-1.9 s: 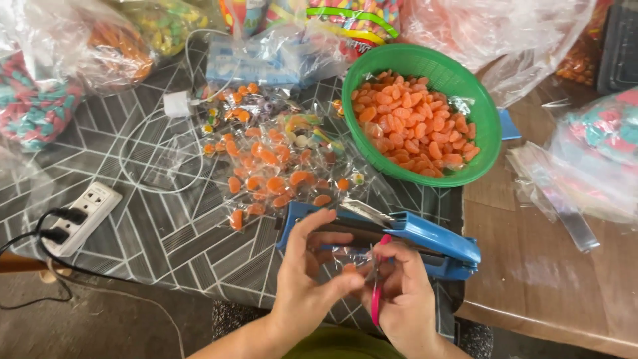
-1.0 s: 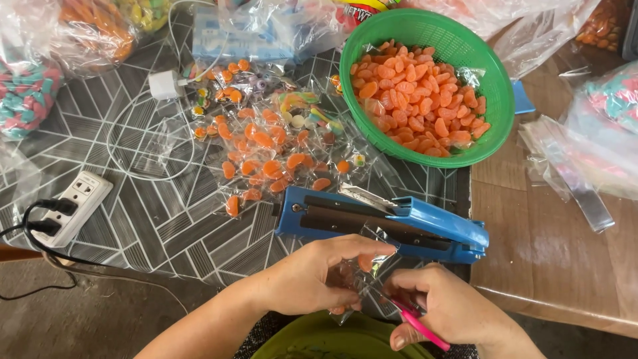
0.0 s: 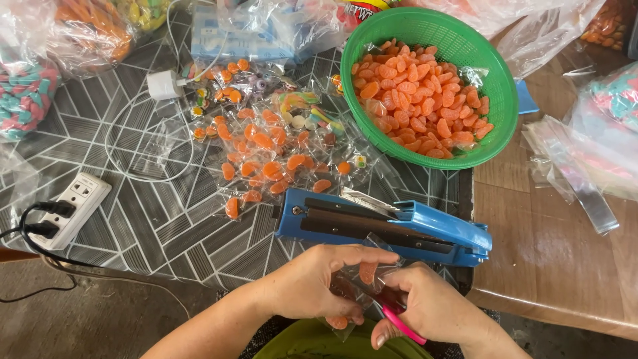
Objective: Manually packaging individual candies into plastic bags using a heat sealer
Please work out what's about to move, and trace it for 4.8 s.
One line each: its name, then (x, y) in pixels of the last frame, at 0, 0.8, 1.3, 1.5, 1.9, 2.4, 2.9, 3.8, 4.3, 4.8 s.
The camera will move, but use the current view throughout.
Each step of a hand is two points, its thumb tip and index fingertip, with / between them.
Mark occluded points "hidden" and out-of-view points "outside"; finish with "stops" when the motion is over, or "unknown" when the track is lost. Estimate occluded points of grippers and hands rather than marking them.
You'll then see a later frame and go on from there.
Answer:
pink-handled scissors: (389, 313) (548, 242) (536, 238) stops
small clear plastic bag: hidden hidden hidden (569, 160) (623, 168) (443, 254) (400, 268) (388, 271) (363, 250) (385, 254)
spare clear plastic bag: hidden hidden hidden hidden hidden (443, 254) (412, 274) (587, 172) (588, 193) (588, 193)
left hand: (359, 311)/(394, 259) (299, 160)/(305, 121) (310, 241)/(318, 220) (317, 252)/(325, 228) (331, 268)/(342, 247) (479, 339)/(470, 236) (408, 290)/(401, 289) (376, 276)/(381, 267) (364, 261)/(356, 262) (366, 246)/(379, 249)
right hand: (363, 343)/(355, 311) (516, 252)/(546, 235) (567, 192)/(577, 181) (576, 204)/(567, 205) outside/(635, 183) (481, 310)/(486, 302) (401, 287)/(415, 273) (595, 175)/(635, 160) (425, 115)/(421, 87) (441, 121)/(437, 111)

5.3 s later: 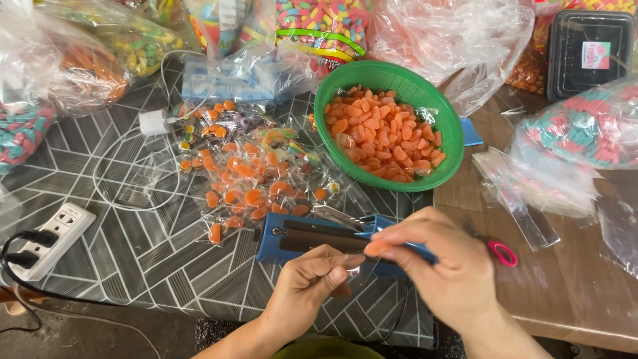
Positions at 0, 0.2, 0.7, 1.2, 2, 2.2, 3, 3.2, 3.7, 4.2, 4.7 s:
small clear plastic bag: (353, 265) (353, 269) (349, 270) (359, 291) (327, 252) (334, 263) (350, 251) stops
orange gummy candy slice: (374, 248) (369, 257) (360, 266) (349, 275) (337, 285) (335, 287) (351, 265) (353, 265) (348, 264) (344, 258) (348, 257)
left hand: (343, 269)/(361, 263) (346, 280)/(363, 264) (347, 278)/(365, 257) (356, 311)/(361, 297) (333, 290)/(325, 303) (341, 292)/(341, 290) (359, 270)/(355, 286) (359, 269)/(355, 289) (354, 269)/(353, 283) (343, 264)/(348, 280) (346, 263)/(352, 279)
right hand: (375, 247)/(375, 242) (373, 255)/(370, 248) (367, 271)/(360, 260) (378, 288)/(371, 282) (309, 344)/(315, 271) (329, 320)/(339, 244) (407, 200)/(392, 164) (364, 208)/(349, 169) (340, 213)/(334, 179) stops

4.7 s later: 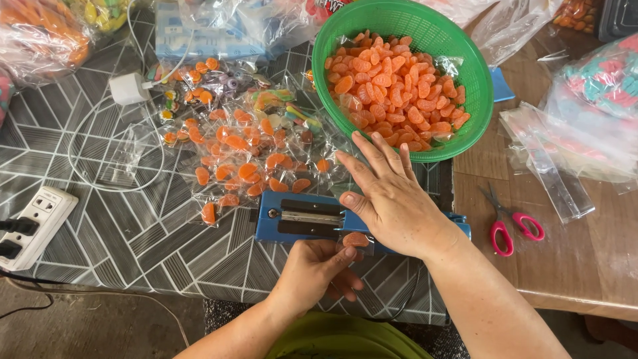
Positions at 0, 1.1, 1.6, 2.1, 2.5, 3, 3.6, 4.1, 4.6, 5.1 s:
small clear plastic bag: (356, 236) (353, 235) (353, 232) (361, 224) (360, 229) (354, 229) (369, 240) (375, 244) stops
orange gummy candy slice: (356, 239) (353, 238) (353, 234) (363, 237) (361, 246) (358, 247) (369, 244) (375, 246) stops
left hand: (354, 247)/(360, 263) (361, 248)/(364, 257) (363, 253)/(365, 267) (358, 244)/(370, 247) (359, 250)/(369, 253) (355, 250)/(368, 254) (367, 243)/(380, 250) (375, 244)/(386, 251) (377, 250)/(385, 258) (377, 252)/(385, 261)
right hand: (342, 195)/(337, 153) (340, 189)/(337, 153) (340, 193)/(337, 154) (387, 185)/(383, 146) (451, 255)/(444, 240) (385, 260)/(363, 229) (363, 176)/(344, 181) (346, 178)/(341, 181) stops

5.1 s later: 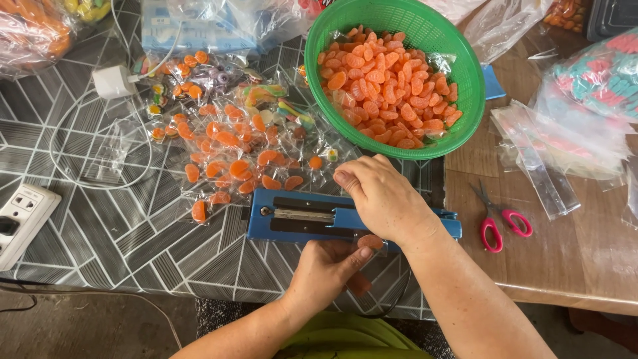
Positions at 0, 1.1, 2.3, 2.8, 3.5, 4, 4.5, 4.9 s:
left hand: (371, 248)/(379, 257) (371, 246)/(376, 258) (365, 243)/(379, 245) (360, 245)/(369, 261) (238, 220)/(241, 204) (252, 216)/(254, 205) stops
right hand: (339, 175)/(337, 178) (432, 235)/(428, 217) (416, 258)/(393, 226) (382, 263)/(372, 253) (365, 293)/(346, 277) (370, 283)/(357, 276) (370, 282)/(359, 274) (334, 287)/(324, 283)

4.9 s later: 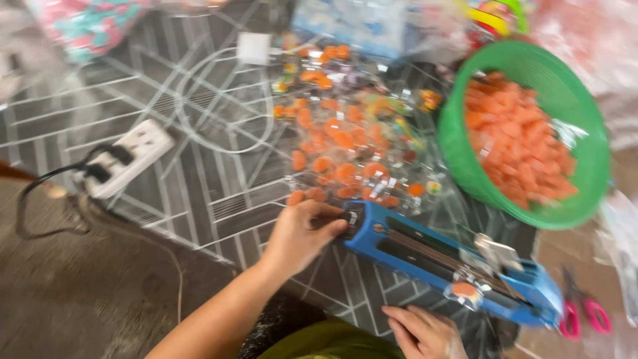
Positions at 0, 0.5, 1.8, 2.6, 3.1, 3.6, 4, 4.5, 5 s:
small clear plastic bag: (468, 283) (468, 283) (478, 294) (490, 296) (494, 300) (480, 304) (475, 303) (473, 299) (479, 295)
orange gummy candy slice: (464, 290) (464, 290) (474, 297) (486, 299) (492, 303) (475, 321) (467, 326) (467, 314) (477, 307)
left hand: (345, 223)/(343, 215) (400, 287)/(408, 273) (475, 274)/(471, 265) (476, 276)/(469, 285) (480, 289)/(470, 284) (473, 301)/(460, 268) (469, 312)/(449, 266) (468, 316)/(461, 311) (469, 304)/(465, 306)
right hand: (393, 318)/(383, 309) (471, 321)/(455, 306) (481, 309)/(447, 307) (476, 306)/(455, 312) (482, 312)/(460, 312) (463, 332)/(440, 332) (466, 320)/(457, 315) (470, 304)/(459, 305) (595, 276)/(588, 253)

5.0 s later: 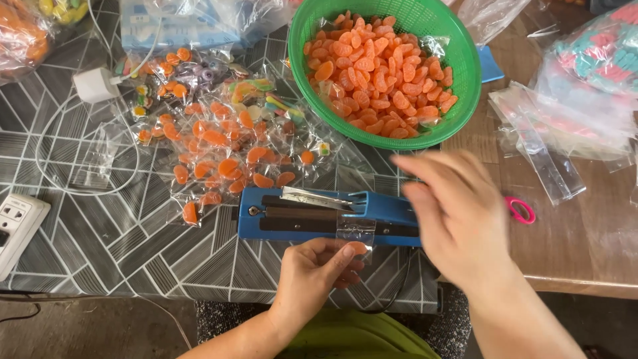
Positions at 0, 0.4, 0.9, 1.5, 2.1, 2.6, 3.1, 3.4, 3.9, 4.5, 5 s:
small clear plastic bag: (355, 235) (358, 238) (357, 240) (356, 240) (356, 241) (357, 242) (365, 238) (366, 243) stops
left hand: (352, 247)/(361, 249) (356, 247)/(365, 249) (355, 247)/(364, 249) (359, 250)/(365, 250) (356, 251)/(363, 248) (356, 250)/(365, 251) (363, 249)/(367, 254) (361, 243)/(360, 229) (351, 221)/(347, 235) (355, 219)/(363, 227) (359, 217)/(367, 221)
right hand: (411, 181)/(399, 161) (343, 179)/(321, 173) (329, 182)/(317, 167) (327, 179)/(322, 160) (328, 183)/(322, 158) (333, 180)/(326, 162) (354, 175)/(342, 164) (352, 175)/(341, 163) (352, 175)/(341, 164) (353, 167)/(340, 163) (353, 166)/(340, 160)

